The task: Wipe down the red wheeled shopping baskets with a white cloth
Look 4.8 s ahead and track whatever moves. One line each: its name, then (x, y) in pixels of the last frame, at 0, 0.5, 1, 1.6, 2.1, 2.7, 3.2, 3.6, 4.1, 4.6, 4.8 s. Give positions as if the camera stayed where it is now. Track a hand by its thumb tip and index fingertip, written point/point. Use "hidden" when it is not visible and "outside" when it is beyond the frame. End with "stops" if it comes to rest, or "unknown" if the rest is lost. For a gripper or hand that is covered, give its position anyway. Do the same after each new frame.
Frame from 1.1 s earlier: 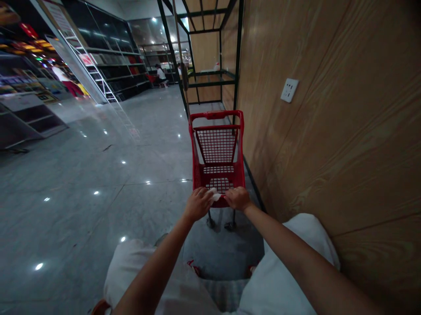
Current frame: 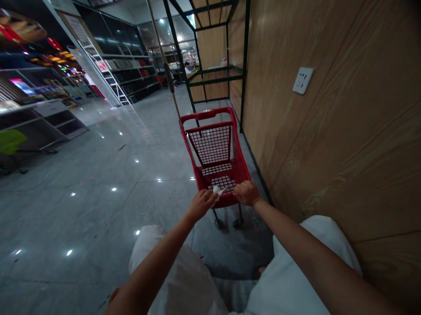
red wheeled shopping basket: (214, 160) (215, 161) (215, 161) (214, 165) (211, 163) (213, 173) (220, 186) (217, 183) (217, 196) (212, 198) (211, 201)
white cloth: (217, 192) (213, 193) (213, 196) (217, 197) (215, 201) (227, 211) (208, 198) (216, 202) (192, 203) (240, 212) (193, 210)
left hand: (217, 201)/(219, 195) (215, 201)/(216, 196) (219, 200)/(219, 196) (217, 202)/(213, 200) (216, 203)/(212, 202) (226, 216)/(224, 214) (210, 205)/(213, 200) (227, 213)/(228, 206) (196, 200)/(197, 194) (236, 218)/(236, 212) (198, 212)/(197, 208)
right hand: (232, 192)/(235, 193) (233, 191)/(236, 194) (231, 193)/(233, 194) (232, 198)/(232, 198) (204, 187)/(210, 190) (241, 219)/(229, 204) (260, 210)/(260, 216) (230, 222)/(229, 207) (249, 213)/(246, 209) (251, 217)/(250, 213) (251, 218)/(250, 215)

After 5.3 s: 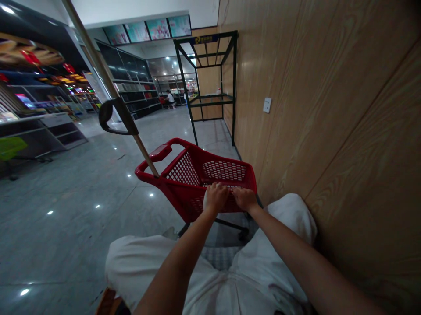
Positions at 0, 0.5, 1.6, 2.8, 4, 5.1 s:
red wheeled shopping basket: (203, 183) (201, 179) (199, 183) (202, 180) (212, 168) (218, 170)
white cloth: (207, 198) (198, 197) (195, 184) (197, 178) (193, 159) (209, 160)
left hand: (228, 191)/(224, 192) (218, 187)/(215, 189) (197, 187)/(199, 185) (192, 184)/(197, 178) (192, 170)/(194, 165) (212, 162)/(213, 163)
right hand: (233, 192)/(233, 194) (232, 189)/(232, 191) (228, 187)/(229, 187) (228, 193)/(225, 182) unknown

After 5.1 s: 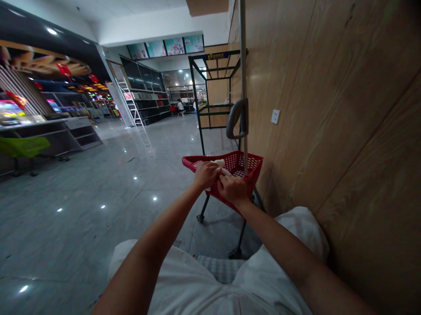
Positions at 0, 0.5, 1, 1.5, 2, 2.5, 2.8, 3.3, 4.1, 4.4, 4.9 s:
white cloth: (218, 167) (211, 171) (209, 174) (207, 173) (218, 171) (217, 172) (199, 175) (213, 164) (211, 171) (208, 185) (229, 185)
left hand: (220, 170)/(221, 170) (215, 163)/(214, 164) (216, 162)/(216, 163) (211, 163)/(212, 161) (222, 164)/(223, 163) (229, 165)/(229, 166) (202, 161)/(202, 164) (226, 170)/(224, 166) (213, 175)/(214, 172) (210, 180)/(213, 177) (229, 175)/(233, 170)
right hand: (219, 181)/(220, 176) (233, 175)/(230, 171) (236, 172)/(233, 170) (237, 172)/(234, 171) (237, 172)/(234, 170) (235, 173)/(231, 169) (236, 173)/(231, 169) (245, 167)/(243, 170) (219, 172)/(215, 168) (237, 167)/(229, 170) (234, 174)/(233, 175)

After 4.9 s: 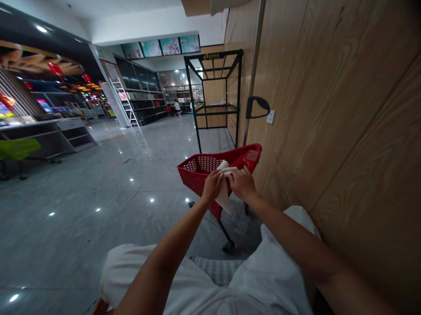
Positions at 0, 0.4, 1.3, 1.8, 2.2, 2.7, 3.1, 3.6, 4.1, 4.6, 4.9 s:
red wheeled shopping basket: (217, 177) (218, 179) (212, 188) (204, 189) (204, 188) (202, 189) (202, 188) (199, 188) (204, 188) (206, 190) (207, 188)
white cloth: (224, 186) (233, 188) (219, 198) (228, 189) (231, 195) (228, 197) (222, 199) (227, 198) (200, 204) (207, 205) (208, 205)
left hand: (225, 175)/(228, 171) (236, 174)/(236, 178) (218, 177)/(215, 173) (238, 179)/(241, 174) (230, 188)/(226, 179) (231, 184)/(227, 180) (220, 188)/(220, 183) (232, 185)/(228, 180) (200, 193)/(197, 194) (207, 195)/(205, 194) (211, 192)/(208, 192)
right hand: (229, 175)/(229, 176) (241, 173)/(240, 178) (257, 174)/(252, 179) (246, 173)/(243, 178) (244, 174)/(241, 179) (241, 175)/(238, 180) (242, 175)/(241, 180) (241, 174)/(240, 179) (247, 170)/(246, 174) (232, 190)/(227, 180) (226, 193)/(222, 181)

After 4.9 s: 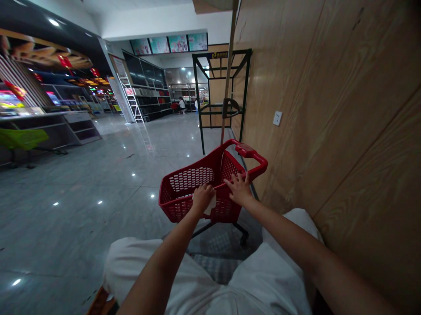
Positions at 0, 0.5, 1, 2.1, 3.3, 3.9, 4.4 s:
red wheeled shopping basket: (210, 186) (212, 186) (213, 186) (212, 184) (219, 180) (228, 179) (230, 178)
white cloth: (210, 203) (203, 210) (210, 209) (215, 205) (209, 218) (214, 218) (223, 220)
left hand: (214, 191)/(211, 190) (204, 199)/(202, 197) (210, 198)/(209, 194) (216, 192)/(216, 191) (211, 212)/(213, 205) (218, 210)/(219, 206) (230, 210)/(231, 207)
right hand: (229, 192)/(226, 180) (232, 191)/(228, 182) (221, 192)/(223, 187) (220, 190)/(221, 187) (230, 199)/(222, 196) (224, 218)/(218, 205) (236, 215)/(230, 207)

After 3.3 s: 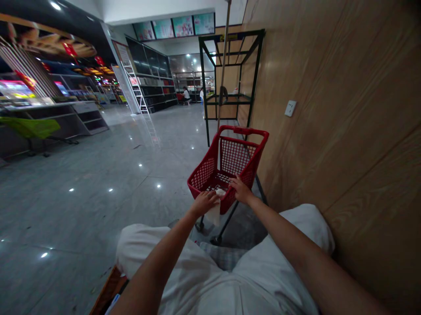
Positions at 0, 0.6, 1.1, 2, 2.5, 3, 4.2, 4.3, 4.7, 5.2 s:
red wheeled shopping basket: (226, 171) (235, 170) (237, 170) (234, 158) (233, 155) stops
white cloth: (214, 208) (220, 208) (229, 210) (236, 191) (248, 190) (258, 183) (254, 184) (253, 186) (252, 190) (259, 185)
left hand: (217, 203)/(219, 196) (224, 201)/(224, 197) (236, 201)/(237, 198) (237, 197)/(237, 180) (237, 170)/(236, 172) (244, 177)/(241, 183) (246, 176)/(245, 178) (247, 175)/(247, 176) (225, 159)/(224, 156) (228, 161)/(223, 158)
right hand: (236, 191)/(227, 187) (230, 209)/(224, 196) (241, 207)/(236, 198) (236, 198)/(236, 184) (250, 187)/(244, 182) (257, 184)/(256, 180) (254, 185)/(252, 181) (252, 186)/(249, 180) (251, 185)/(248, 181) (257, 179)/(254, 177)

